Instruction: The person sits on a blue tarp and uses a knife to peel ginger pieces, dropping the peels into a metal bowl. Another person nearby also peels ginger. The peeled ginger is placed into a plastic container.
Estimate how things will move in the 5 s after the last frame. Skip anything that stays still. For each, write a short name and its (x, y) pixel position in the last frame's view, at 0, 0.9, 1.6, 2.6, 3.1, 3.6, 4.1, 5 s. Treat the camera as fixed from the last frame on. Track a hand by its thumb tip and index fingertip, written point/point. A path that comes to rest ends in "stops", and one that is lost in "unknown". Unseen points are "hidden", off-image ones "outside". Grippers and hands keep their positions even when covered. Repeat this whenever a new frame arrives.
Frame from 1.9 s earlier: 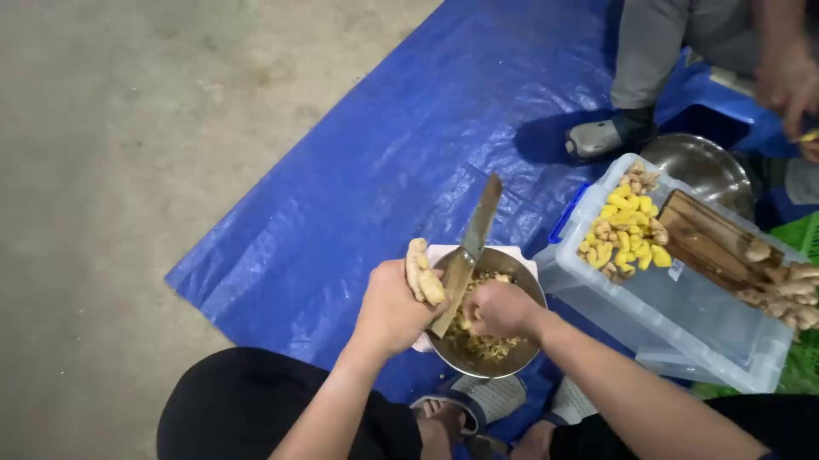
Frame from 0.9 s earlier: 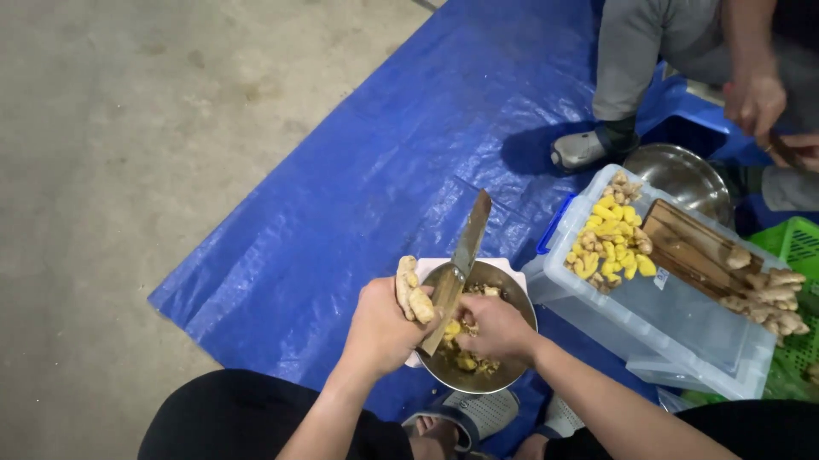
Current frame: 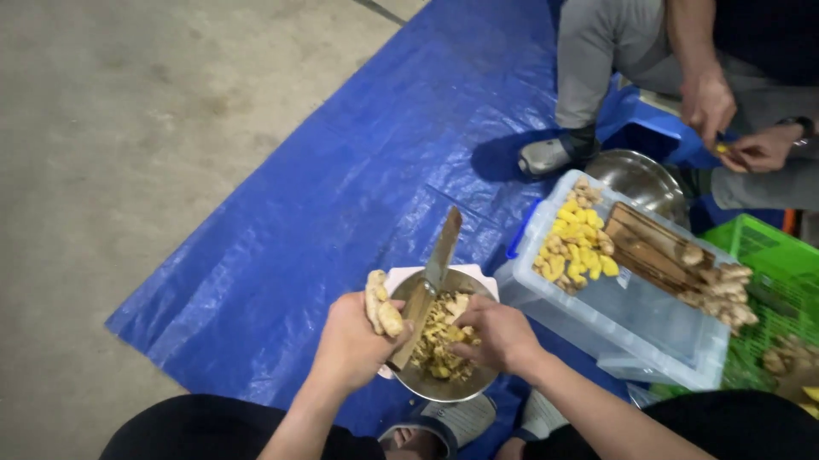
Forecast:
knife with wooden handle: (429, 286) (427, 288) (428, 291) (433, 267) (424, 260) (424, 262) stops
knobby ginger root: (381, 304) (370, 304) (374, 303) (377, 286) (367, 285) (369, 288) (373, 285) (358, 291)
small peeled ginger piece: (465, 333) (558, 282) (601, 264) hidden hidden hidden hidden hidden
small ginger piece: hidden hidden hidden hidden hidden (430, 324) (457, 319) hidden
left hand: (408, 328)/(402, 324) (402, 326)/(397, 308) (402, 325)/(397, 310) (413, 311)/(406, 297) (409, 304)/(394, 300) (409, 310)/(405, 290) (413, 308)/(406, 291) (399, 304)/(380, 312)
right hand: (449, 348)/(457, 327) (542, 287)/(553, 299) (600, 263)/(596, 260) (517, 330)/(513, 318) (431, 324)/(435, 308) (418, 345)/(427, 323) (457, 332)/(460, 307) (611, 276)/(615, 261)

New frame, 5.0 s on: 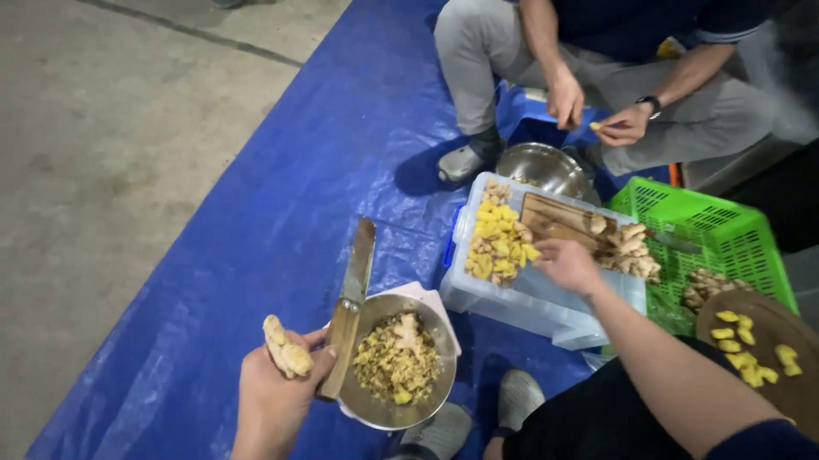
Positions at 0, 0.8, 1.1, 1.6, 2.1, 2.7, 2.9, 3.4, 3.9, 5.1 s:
knife with wooden handle: (349, 305) (348, 305) (349, 306) (385, 326) (435, 316) (419, 332) (419, 347) (408, 357) (403, 346) (418, 333)
knobby ginger root: (287, 349) (290, 345) (293, 344) (344, 370) (412, 354) (386, 375) (389, 377) (391, 384) (386, 377) (383, 376)
left hand: (333, 349)/(314, 363) (338, 354)/(327, 351) (340, 359)/(334, 352) (376, 373)/(378, 350) (449, 385)/(417, 347) (398, 392)/(394, 386) (398, 391)/(395, 386) (402, 388)/(402, 396) (400, 381)/(399, 392) (384, 385)/(388, 391)
right hand: (533, 263)/(534, 248) (423, 344)/(409, 332) (426, 355)/(412, 335) (409, 346)/(396, 362) (444, 363)/(436, 363) (432, 363)/(416, 337) (434, 376)/(414, 368) (412, 369)/(397, 339) (404, 354)/(424, 373) (414, 345)/(418, 361)

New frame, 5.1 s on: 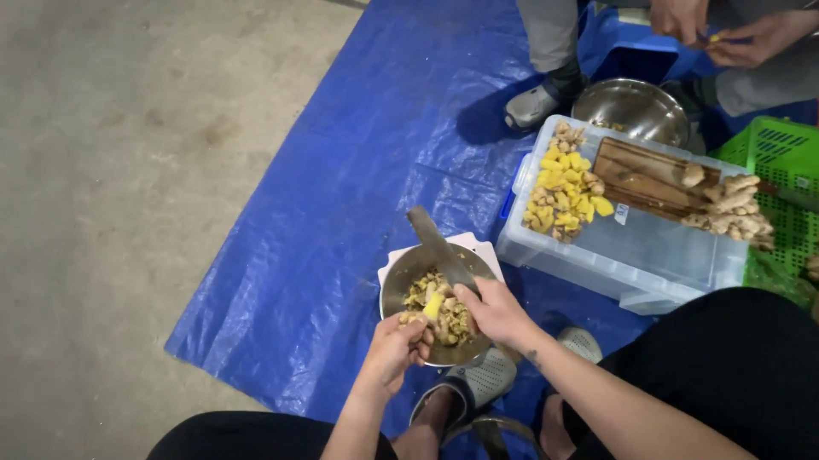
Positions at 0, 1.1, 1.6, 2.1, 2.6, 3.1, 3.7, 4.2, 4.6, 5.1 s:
knife with wooden handle: (461, 277) (462, 288) (463, 300) (447, 296) (449, 289) (454, 282) (463, 287) (460, 293) (464, 283) (464, 280)
left hand: (425, 322)/(428, 327) (433, 325)/(437, 311) (410, 306)/(428, 300) (433, 329)/(414, 315) (446, 330)/(428, 329) (443, 331)/(430, 325) (434, 332)/(425, 327) (432, 328)/(422, 323) (426, 330)/(416, 324) (419, 325)/(410, 316)
right hand: (456, 288)/(459, 303) (455, 296)/(463, 313) (457, 300)/(461, 294) (448, 306)/(443, 270) (450, 299)/(457, 310) (453, 292)/(457, 304) (456, 293)/(456, 304) (452, 299)/(450, 306) (457, 291)/(462, 311) (457, 288)/(453, 299)

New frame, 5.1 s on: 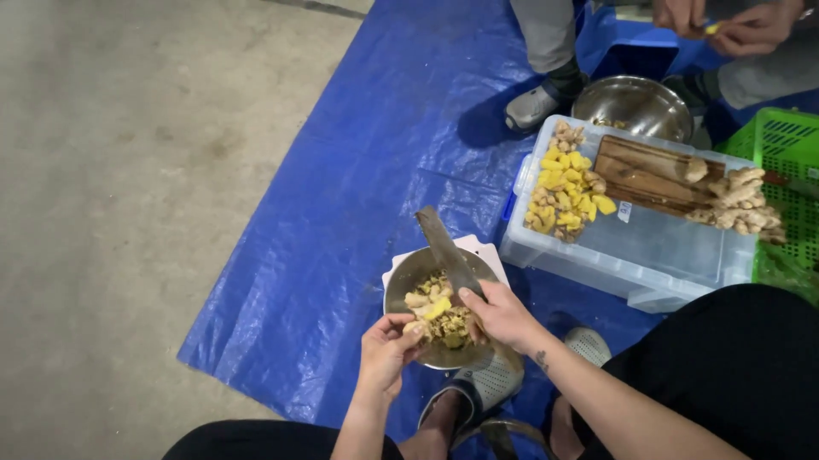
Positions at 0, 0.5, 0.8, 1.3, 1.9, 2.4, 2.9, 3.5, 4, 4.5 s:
knife with wooden handle: (466, 284) (458, 279) (441, 312) (444, 302) (441, 309) (439, 304) (441, 300) (447, 295) (446, 310) (454, 311)
knobby ginger root: (426, 318) (422, 317) (425, 321) (429, 322) (422, 317) (423, 316) (420, 315) (425, 310) (400, 303) (407, 302)
left hand: (423, 329)/(414, 320) (423, 326)/(411, 316) (431, 325)/(416, 318) (433, 329)/(422, 325) (424, 324)/(420, 320) (426, 322)/(422, 317) (426, 316)/(415, 315) (422, 313)/(415, 311) (393, 302)/(396, 298) (406, 307)/(402, 303)
right hand: (459, 292)/(455, 303) (460, 290)/(454, 284) (442, 319)/(430, 281) (445, 307)/(434, 297) (442, 318)/(435, 280) (440, 313)/(429, 286) (444, 309)/(431, 279) (445, 300)/(454, 313) (450, 316)/(440, 286) (467, 324)/(450, 282)

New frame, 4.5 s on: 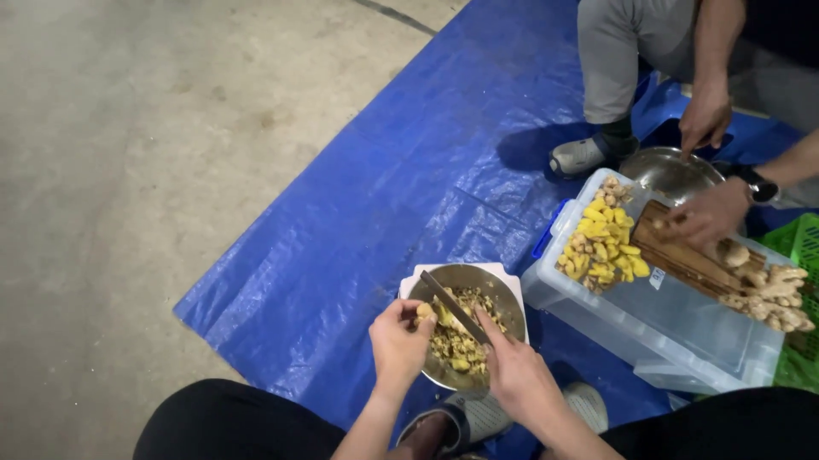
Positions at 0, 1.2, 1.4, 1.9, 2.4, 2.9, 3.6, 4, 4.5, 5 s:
knife with wooden handle: (476, 333) (483, 338) (483, 339) (481, 333) (482, 338) (484, 337) (489, 314) (471, 333) (470, 356) (494, 320)
knobby ginger root: (431, 313) (435, 317) (437, 316) (441, 317) (443, 314) (448, 314) (439, 312) (432, 309) (427, 306) (445, 319)
left hand: (429, 317)/(426, 313) (438, 318)/(436, 317) (439, 318)/(436, 314) (445, 321)/(442, 316) (438, 319)/(439, 309) (446, 322)/(444, 307) (434, 314)/(427, 301) (430, 312)/(418, 299) (425, 311)/(414, 297) (450, 328)/(436, 302)
right hand: (487, 350)/(478, 304) (498, 361)/(486, 314) (504, 365)/(488, 319) (510, 369)/(489, 316) (508, 376)/(484, 318) (504, 374)/(485, 327) (488, 326)/(487, 320) (480, 352)/(477, 329) (485, 383)/(474, 352) (489, 329)/(481, 333)

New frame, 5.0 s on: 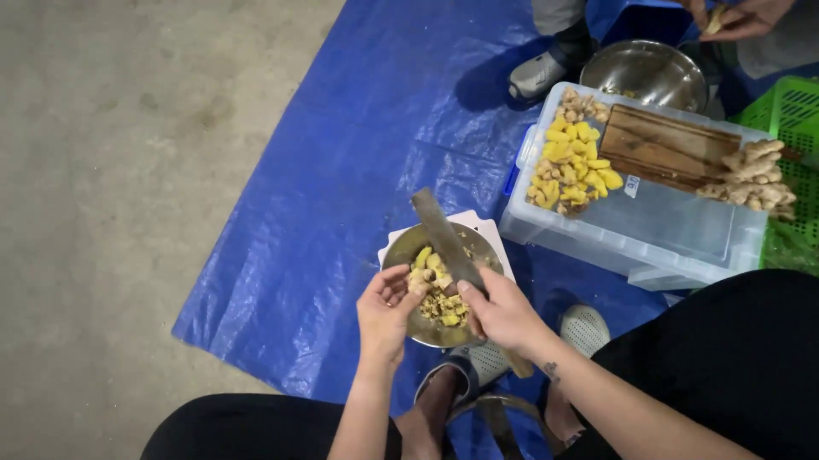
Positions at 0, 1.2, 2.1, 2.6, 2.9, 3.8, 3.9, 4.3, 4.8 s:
knife with wooden handle: (465, 272) (460, 279) (461, 274) (461, 274) (467, 264) (456, 269) (456, 270) (451, 276) (443, 283)
knobby ginger root: (420, 281) (438, 296) (443, 292) (444, 289) (437, 284) (425, 280) (421, 281) (424, 285) (425, 291)
left hand: (425, 290)/(407, 267) (450, 312)/(435, 289) (458, 303)/(440, 285) (452, 299)/(442, 282) (437, 299)/(430, 276) (427, 290)/(415, 266) (427, 289)/(410, 275) (433, 290)/(417, 290) (450, 301)/(429, 275)
right hand: (460, 283)/(455, 287) (454, 282)/(465, 311) (455, 279)/(462, 302) (457, 281)/(465, 300) (466, 271)/(465, 272) (458, 275)/(447, 277) (452, 276)/(453, 296) (449, 283)/(442, 277) (449, 292)/(435, 263)

